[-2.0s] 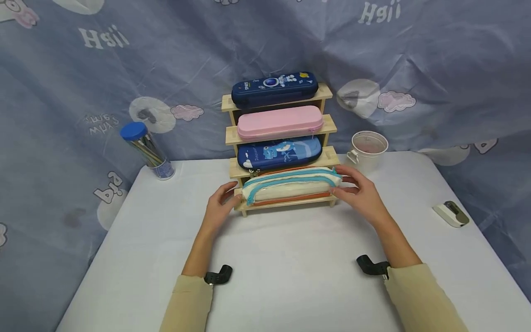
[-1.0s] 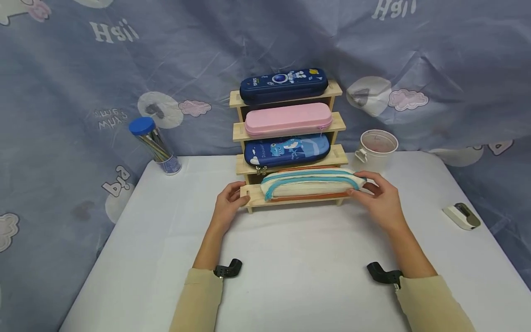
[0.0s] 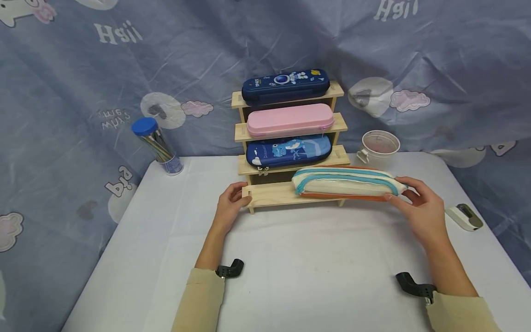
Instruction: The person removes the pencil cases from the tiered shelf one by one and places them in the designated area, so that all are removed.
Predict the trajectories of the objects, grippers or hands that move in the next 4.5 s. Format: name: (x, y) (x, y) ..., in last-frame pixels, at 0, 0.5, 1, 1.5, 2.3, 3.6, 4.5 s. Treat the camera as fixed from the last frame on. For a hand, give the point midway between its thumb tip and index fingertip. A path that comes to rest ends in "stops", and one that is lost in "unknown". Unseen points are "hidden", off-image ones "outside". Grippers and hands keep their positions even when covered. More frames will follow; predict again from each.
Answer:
cream pencil pouch with teal and orange trim: (347, 184) (362, 187) (376, 188) (390, 191) (413, 193) (410, 200) (410, 199)
right hand: (398, 188) (413, 194) (430, 197) (443, 202) (468, 210) (460, 220) (459, 218)

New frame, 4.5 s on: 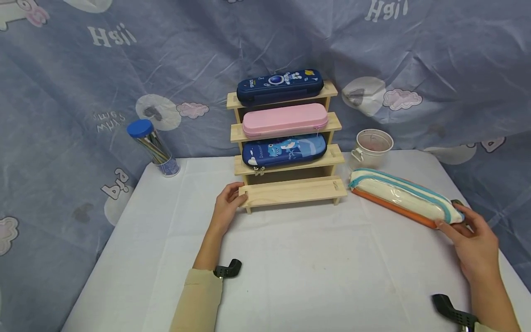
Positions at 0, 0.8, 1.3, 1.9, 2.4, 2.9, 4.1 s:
right hand: (451, 214) (454, 209) (450, 199) (449, 185) (440, 180) (429, 175) (401, 172)

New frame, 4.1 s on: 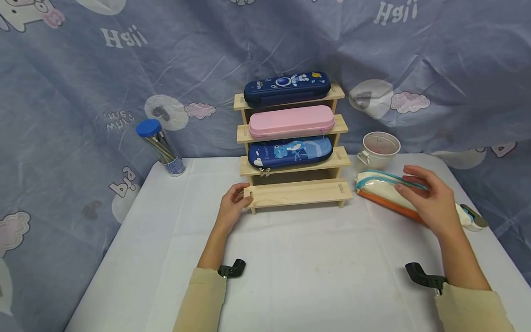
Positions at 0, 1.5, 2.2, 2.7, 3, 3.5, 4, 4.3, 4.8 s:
right hand: (408, 176) (376, 161) (353, 158) (346, 153) (339, 151) (332, 149) (327, 154) (326, 156) (328, 159)

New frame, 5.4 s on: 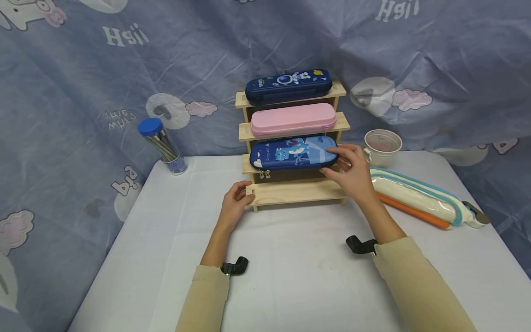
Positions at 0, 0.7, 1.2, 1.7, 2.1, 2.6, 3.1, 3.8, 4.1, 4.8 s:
blue dinosaur pencil case: (294, 153) (299, 158) (302, 159) (307, 161) (313, 163) (318, 165) (324, 168) (335, 172) (339, 173) (351, 176)
right hand: (331, 159) (338, 165) (342, 167) (348, 170) (353, 173) (359, 175) (365, 179) (377, 185) (381, 187) (394, 193)

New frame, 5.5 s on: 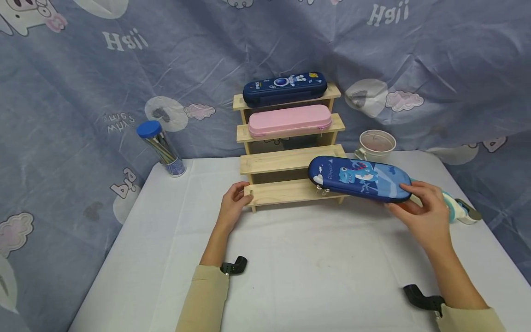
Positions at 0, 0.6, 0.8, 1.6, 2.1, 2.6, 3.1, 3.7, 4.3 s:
blue dinosaur pencil case: (359, 179) (371, 183) (374, 186) (390, 196) (402, 205) (410, 213) (407, 222) (406, 225) (402, 226)
right hand: (402, 196) (415, 202) (419, 205) (436, 217) (450, 227) (463, 234) (460, 242) (454, 248) (446, 249)

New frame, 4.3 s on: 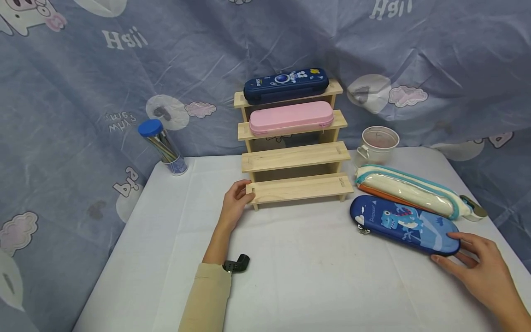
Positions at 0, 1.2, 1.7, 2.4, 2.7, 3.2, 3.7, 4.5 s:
right hand: (450, 247) (451, 243) (459, 235) (455, 226) (449, 223) (439, 216) (427, 209) (407, 200)

